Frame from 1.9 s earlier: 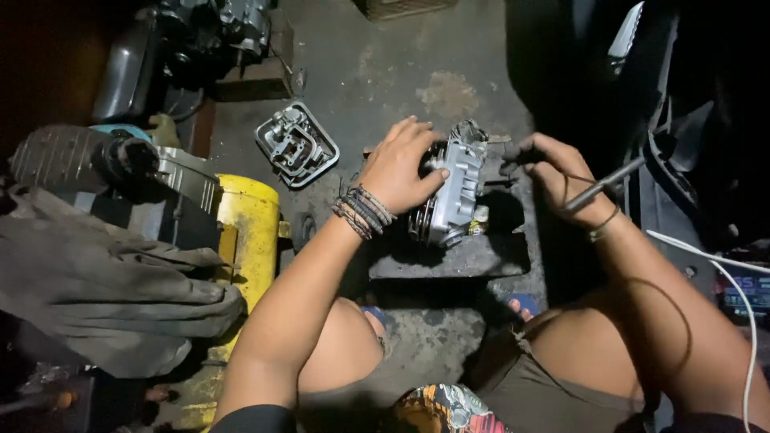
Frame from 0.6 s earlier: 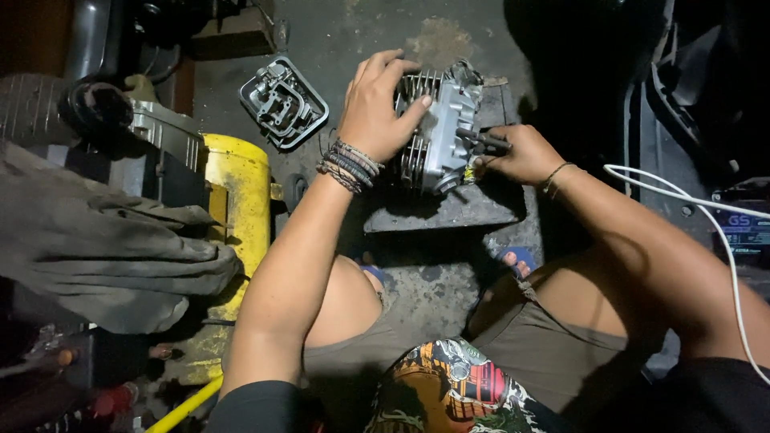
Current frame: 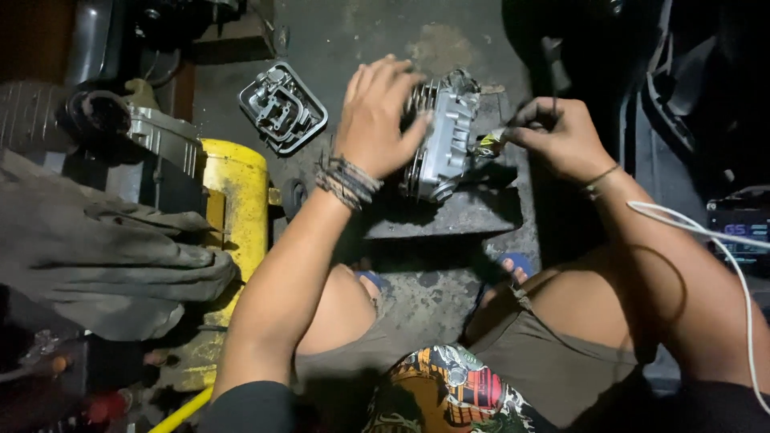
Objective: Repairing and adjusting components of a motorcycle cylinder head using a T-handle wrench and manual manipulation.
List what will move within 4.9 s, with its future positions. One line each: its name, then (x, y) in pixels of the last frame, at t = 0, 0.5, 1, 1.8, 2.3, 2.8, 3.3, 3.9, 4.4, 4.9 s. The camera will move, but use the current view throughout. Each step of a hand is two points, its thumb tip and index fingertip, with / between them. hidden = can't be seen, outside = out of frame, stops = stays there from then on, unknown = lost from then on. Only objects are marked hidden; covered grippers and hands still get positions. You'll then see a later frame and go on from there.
metal T-handle wrench: (552, 84) (562, 106) (522, 125) (550, 131) (550, 129) (496, 115) (491, 129) (613, 86) (567, 148) (563, 151)
small yellow sealant tube: (487, 146) (465, 145) (462, 147) (452, 191) (455, 180) (421, 127) (417, 123) (423, 124) (435, 128) (436, 131)
small white tube cap: (499, 135) (480, 136) (481, 142) (471, 172) (485, 165) (492, 147) (487, 160) (488, 150) stops
left hand: (432, 110)/(425, 79) (474, 159)/(471, 136) (466, 160)/(462, 142) (454, 176)/(457, 184) (462, 179)/(458, 177) (429, 136)/(436, 124) (426, 132)/(435, 117) (434, 131)/(439, 120) (443, 140)/(444, 117) (441, 142)/(446, 118)
right hand: (505, 133)/(514, 130) (484, 140)/(496, 129) (477, 155)/(479, 140) (480, 180)/(474, 142) (490, 171)/(491, 150) (488, 157)/(499, 141) (478, 169)/(488, 156) (608, 63)/(547, 83) (525, 129)/(498, 131) (514, 130)/(488, 136)

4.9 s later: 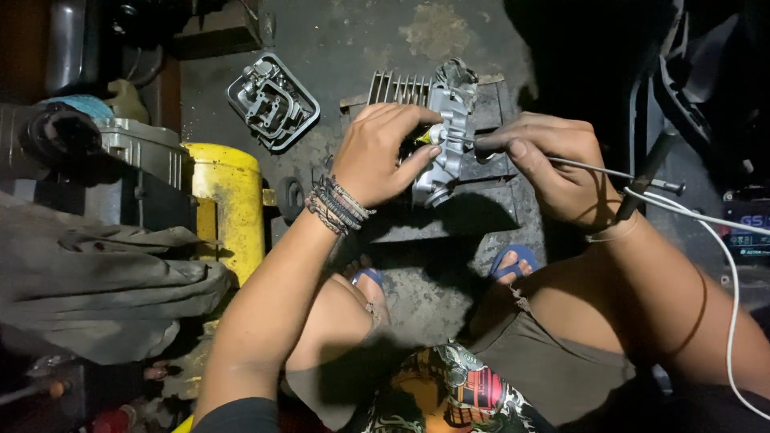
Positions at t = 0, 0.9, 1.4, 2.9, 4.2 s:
metal T-handle wrench: (565, 161) (569, 150) (565, 157) (547, 121) (553, 146)
right hand: (510, 138)/(483, 144) (516, 130)/(491, 138) (512, 134)/(482, 148) (505, 129)/(498, 123) (500, 154)/(486, 145)

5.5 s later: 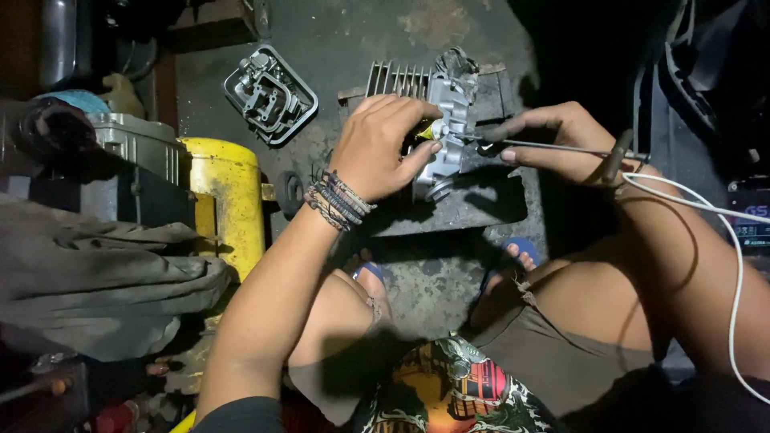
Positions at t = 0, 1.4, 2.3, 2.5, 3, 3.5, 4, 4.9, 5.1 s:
metal T-handle wrench: (553, 147) (545, 121) (572, 110) (586, 111) (553, 120) (569, 134) (556, 166) (560, 167) (563, 166)
right hand: (502, 158)/(488, 139) (506, 122)/(510, 135) (526, 113)/(525, 116) (540, 111)/(517, 107) (526, 98)/(495, 115) (548, 109)/(505, 121) (511, 140)/(500, 149) (520, 139)/(508, 144) (525, 140)/(508, 145)

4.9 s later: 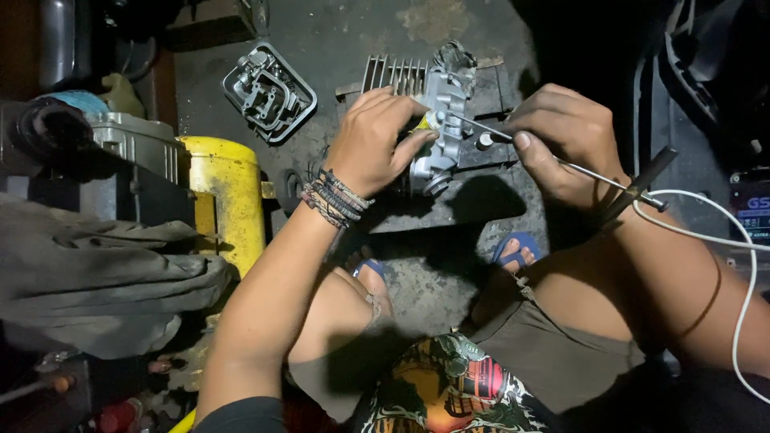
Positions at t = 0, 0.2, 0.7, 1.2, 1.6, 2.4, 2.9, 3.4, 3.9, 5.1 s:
metal T-handle wrench: (557, 160) (560, 159) (563, 154) (564, 157) (560, 162) (558, 144) (572, 120) (566, 119) (555, 137) (519, 181)
left hand: (434, 131)/(427, 114) (431, 130)/(427, 114) (423, 127)/(423, 114) (413, 117)/(419, 104) (413, 120)/(418, 112) (421, 124)/(421, 113) (422, 123)/(423, 108) (425, 127)/(421, 114) stops
right hand: (516, 132)/(505, 138) (520, 133)/(504, 138) (523, 130)/(509, 135) (527, 131)/(508, 131) (522, 134)/(502, 134) (519, 123)/(503, 135) (525, 113)/(529, 132) (514, 118)/(513, 133) (502, 136)/(500, 137) (486, 166)/(482, 143)

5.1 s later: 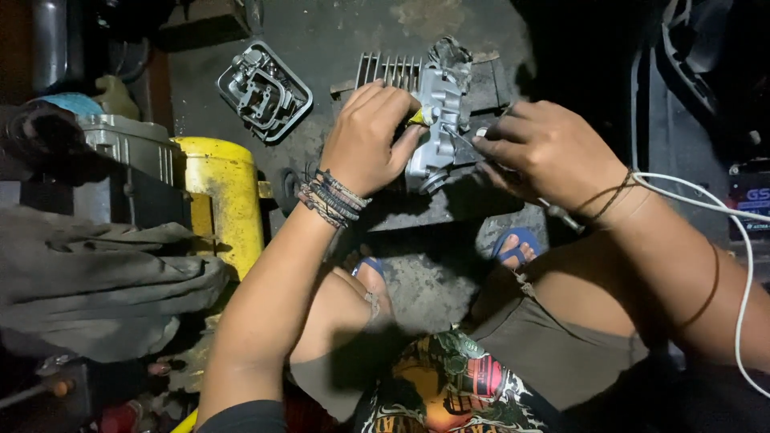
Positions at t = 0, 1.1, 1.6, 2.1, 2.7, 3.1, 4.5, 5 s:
metal T-handle wrench: (515, 178) (535, 103) (534, 100) (537, 104) (551, 92) (558, 89) (565, 90) (522, 114)
right hand: (482, 163)/(477, 140) (499, 104)/(500, 120) (501, 96)/(499, 124) (502, 109)/(497, 125) (514, 91)/(513, 103) (513, 92)/(518, 104) (522, 100)/(535, 120) (497, 130)/(524, 142)

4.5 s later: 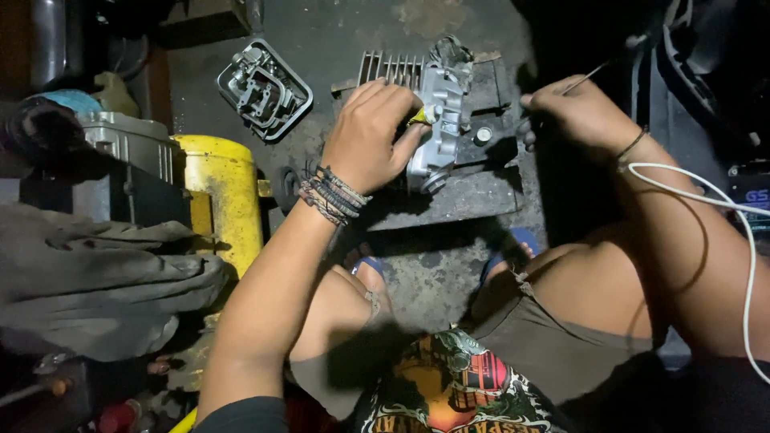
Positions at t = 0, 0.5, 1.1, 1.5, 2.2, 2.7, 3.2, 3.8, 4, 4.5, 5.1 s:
metal T-handle wrench: (568, 89) (524, 114) (508, 123) (499, 142) (509, 182) stops
small yellow sealant tube: (419, 115) (419, 116) (419, 117) (420, 117) (424, 118) (429, 123) (436, 125) (441, 128) (439, 128) (445, 132) (469, 190)
small white tube cap: (482, 135) (482, 135) (482, 135) (482, 135) (481, 107) (446, 119) (451, 121) (455, 126) (459, 127) (460, 132) (482, 175)
left hand: (425, 126)/(414, 115) (426, 126)/(414, 113) (425, 127)/(416, 114) (425, 127)/(417, 113) (430, 127)/(422, 115) (427, 130)/(422, 117) (436, 131)/(425, 125) (440, 134)/(426, 129) (437, 132)/(425, 130) (444, 136)/(433, 129) (423, 115)/(411, 77)
right hand: (524, 100)/(537, 120) (499, 130)/(525, 141) (483, 140)/(515, 140) (482, 154)/(512, 145) (484, 114)/(493, 89) (452, 132)/(447, 104) (457, 115)/(477, 132) (456, 119)/(479, 143) (455, 142)/(464, 117) (460, 125)/(478, 148) (481, 184)/(490, 170)

